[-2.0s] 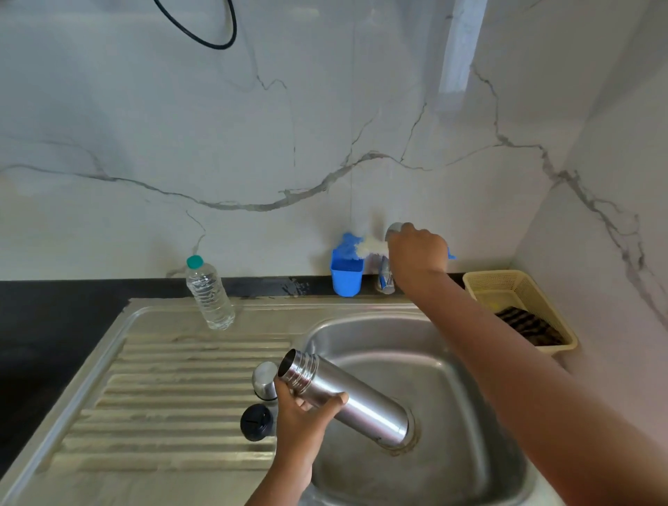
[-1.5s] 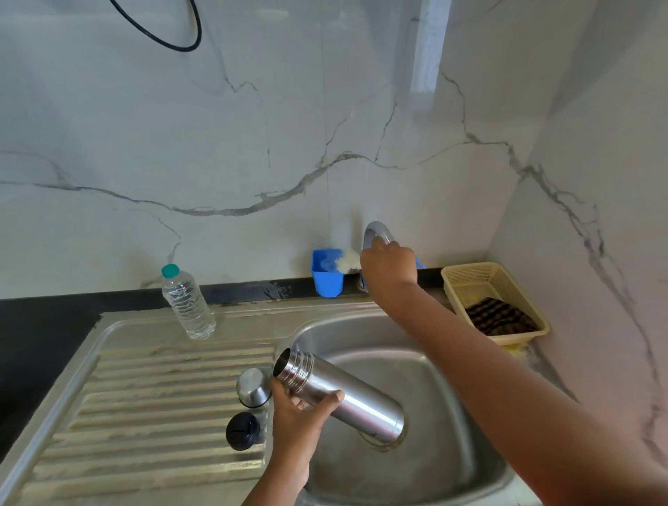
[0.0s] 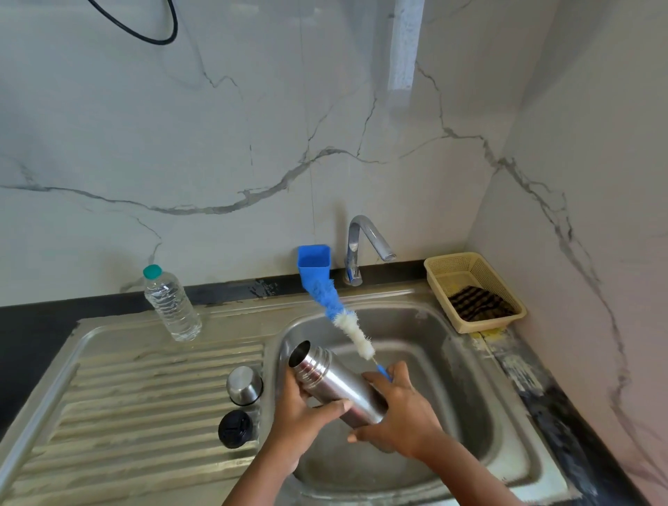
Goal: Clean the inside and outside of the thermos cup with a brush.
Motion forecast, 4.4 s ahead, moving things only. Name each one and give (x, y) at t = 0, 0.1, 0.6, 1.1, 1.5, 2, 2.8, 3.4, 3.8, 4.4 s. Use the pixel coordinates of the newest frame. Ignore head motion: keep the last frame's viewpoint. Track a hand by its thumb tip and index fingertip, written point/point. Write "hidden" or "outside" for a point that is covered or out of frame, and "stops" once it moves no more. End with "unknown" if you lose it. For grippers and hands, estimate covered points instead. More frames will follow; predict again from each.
stainless steel thermos bottle: (338, 387) (339, 389) (337, 376) (320, 386) (330, 382) (328, 382) (327, 388) (324, 385) (326, 388) (325, 392)
blue and white bottle brush: (355, 334) (348, 342) (359, 336) (370, 366) (374, 365) (380, 363) (384, 373) (396, 366) (385, 369) (389, 369)
left hand: (351, 410)/(320, 359) (353, 415)/(325, 361) (340, 364)/(316, 355) (328, 366)/(307, 357) (333, 358)/(306, 334) (322, 360)/(311, 342) (326, 362)/(313, 347) (332, 360)/(319, 344) (322, 358)/(325, 352) (335, 360)/(323, 339)
right hand: (349, 442)/(358, 379) (351, 437)/(361, 386) (349, 406)/(376, 365) (405, 400)/(402, 399) (413, 401)/(407, 399) (415, 404)/(411, 403) (421, 415)/(418, 418) (427, 413)/(427, 418) (418, 411)/(417, 418) (421, 416)/(418, 425)

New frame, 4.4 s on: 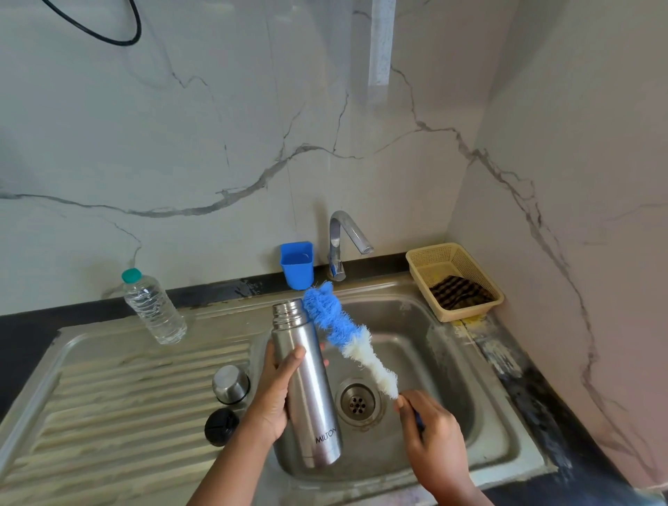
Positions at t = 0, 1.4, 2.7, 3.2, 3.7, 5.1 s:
stainless steel thermos bottle: (307, 384) (311, 395) (306, 397) (308, 400) (300, 400) (293, 364)
blue and white bottle brush: (369, 359) (367, 364) (373, 372) (377, 372) (376, 375) (397, 363)
left hand: (313, 352)/(305, 333) (317, 357)/(305, 345) (280, 344)/(324, 355) (316, 366)/(315, 356) (293, 370)/(316, 360) (331, 356)/(308, 320)
right hand: (401, 402)/(399, 411) (400, 407)/(397, 412) (407, 412)/(404, 419) (408, 418)/(407, 427) (408, 419)/(407, 429) (438, 400)/(432, 404)

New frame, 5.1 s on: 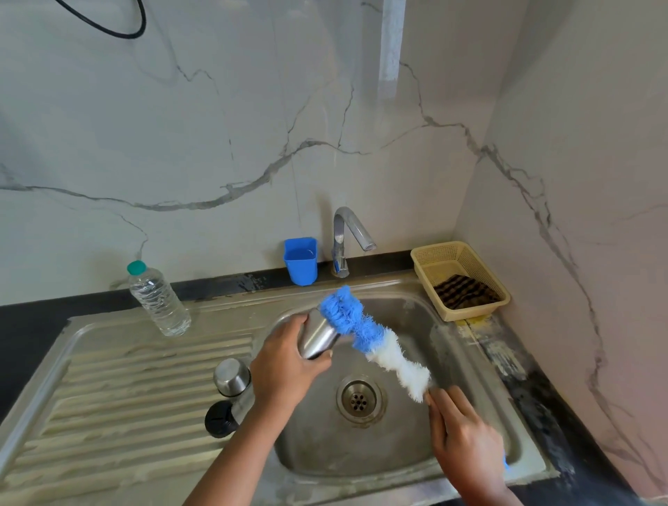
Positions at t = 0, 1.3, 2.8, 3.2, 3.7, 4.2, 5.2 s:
stainless steel thermos bottle: (292, 359) (329, 360) (296, 349) (300, 357) (317, 362) (326, 353) (309, 307)
blue and white bottle brush: (397, 361) (370, 287) (337, 270) (325, 301) (328, 309) (348, 299) (384, 361)
left hand: (330, 352)/(309, 316) (337, 367)/(316, 318) (293, 352)/(256, 330) (297, 361)/(264, 333) (275, 346)/(283, 357) (292, 358)/(293, 361) (261, 338)/(269, 341)
right hand: (437, 400)/(431, 403) (400, 313)/(397, 309) (356, 290)/(349, 276) (328, 380)/(325, 331) (347, 381)/(347, 339) (354, 362)/(366, 329) (424, 400)/(410, 376)

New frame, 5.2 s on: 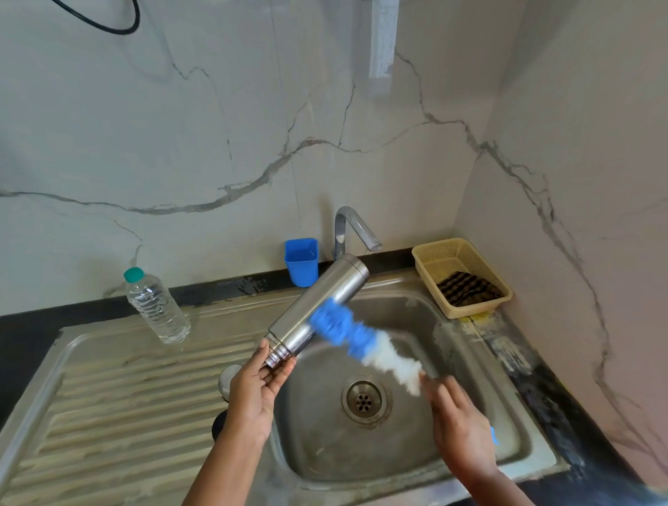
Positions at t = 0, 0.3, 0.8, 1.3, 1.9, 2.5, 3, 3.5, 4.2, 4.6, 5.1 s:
stainless steel thermos bottle: (316, 310) (321, 311) (339, 320) (339, 341) (335, 340) (319, 320) (328, 320) (342, 334) (364, 374) (357, 367) (315, 338)
blue and white bottle brush: (394, 362) (386, 385) (387, 370) (395, 365) (413, 347) (417, 348) (412, 369) (400, 357) (398, 379) (405, 359) (397, 352)
left hand: (269, 344)/(277, 346) (276, 342)/(280, 347) (290, 354)/(292, 348) (312, 365)/(300, 340) (310, 371)/(302, 337) (270, 351)/(273, 355) (280, 354)/(284, 358) (295, 358)/(282, 335) (312, 413)/(334, 376) (313, 386)/(320, 385) (287, 357)/(281, 349)
right hand: (436, 400)/(421, 377) (436, 417)/(416, 390) (436, 405)/(418, 380) (440, 406)/(422, 382) (445, 389)/(436, 370) (449, 397)/(441, 374) (459, 411)/(444, 380) (434, 388)/(423, 384) (405, 336)/(398, 377) (402, 324)/(394, 356) (414, 401)/(416, 382)

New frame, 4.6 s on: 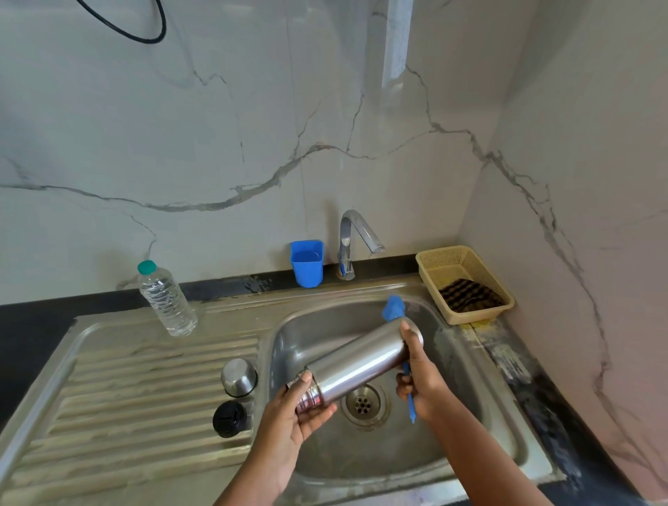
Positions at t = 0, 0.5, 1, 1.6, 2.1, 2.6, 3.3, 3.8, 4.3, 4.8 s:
stainless steel thermos bottle: (355, 364) (316, 334) (321, 324) (318, 313) (326, 312) (329, 328) (344, 353) (354, 354) (345, 351) (320, 332)
blue and white bottle brush: (403, 360) (395, 352) (419, 348) (402, 358) (386, 389) (406, 354) (419, 340) (384, 329) (411, 318) (387, 346)
left hand: (312, 380)/(318, 380) (288, 351)/(283, 344) (295, 355)/(283, 328) (269, 334)/(275, 336) (279, 336)/(283, 339) (313, 358)/(302, 320) (319, 394)/(316, 343) (312, 400)/(298, 328) (299, 379)/(295, 360) (290, 368)/(282, 330)
right hand: (401, 325)/(392, 356) (409, 400)/(412, 381) (441, 388)/(435, 366) (438, 402)/(422, 378) (429, 421)/(408, 394) (442, 394)/(427, 367) (425, 343)/(428, 346) (400, 317)/(394, 346) (423, 329)/(421, 333) (425, 384)/(404, 352)

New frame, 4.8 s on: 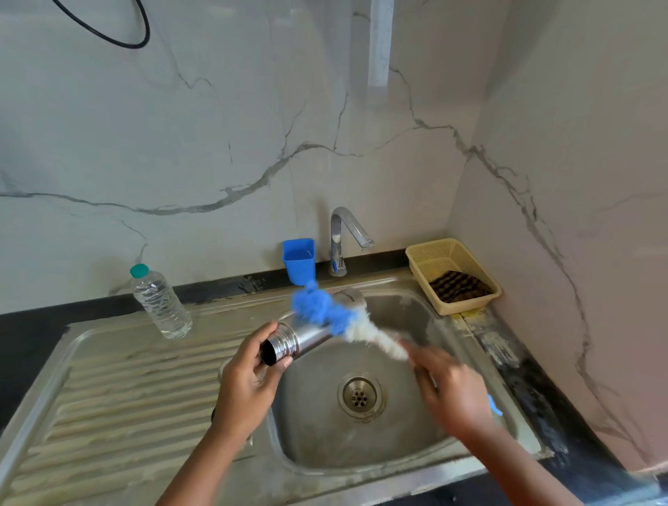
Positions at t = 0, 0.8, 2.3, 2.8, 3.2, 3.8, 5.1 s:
stainless steel thermos bottle: (313, 327) (311, 316) (333, 342) (368, 354) (370, 355) (320, 362) (306, 364)
blue and white bottle brush: (379, 337) (362, 367) (380, 350) (389, 274) (390, 301) (348, 272) (335, 258)
left hand: (286, 363)/(276, 325) (273, 356)/(260, 332) (271, 375)/(279, 367) (337, 388)/(317, 344) (384, 372)/(362, 331) (339, 369)/(307, 339) (323, 369)/(290, 337)
right hand: (417, 371)/(396, 342) (412, 394)/(385, 361) (388, 332)/(374, 335) (376, 324)/(386, 319) (360, 358)/(380, 345) (376, 287)/(362, 268) (358, 278)/(345, 253)

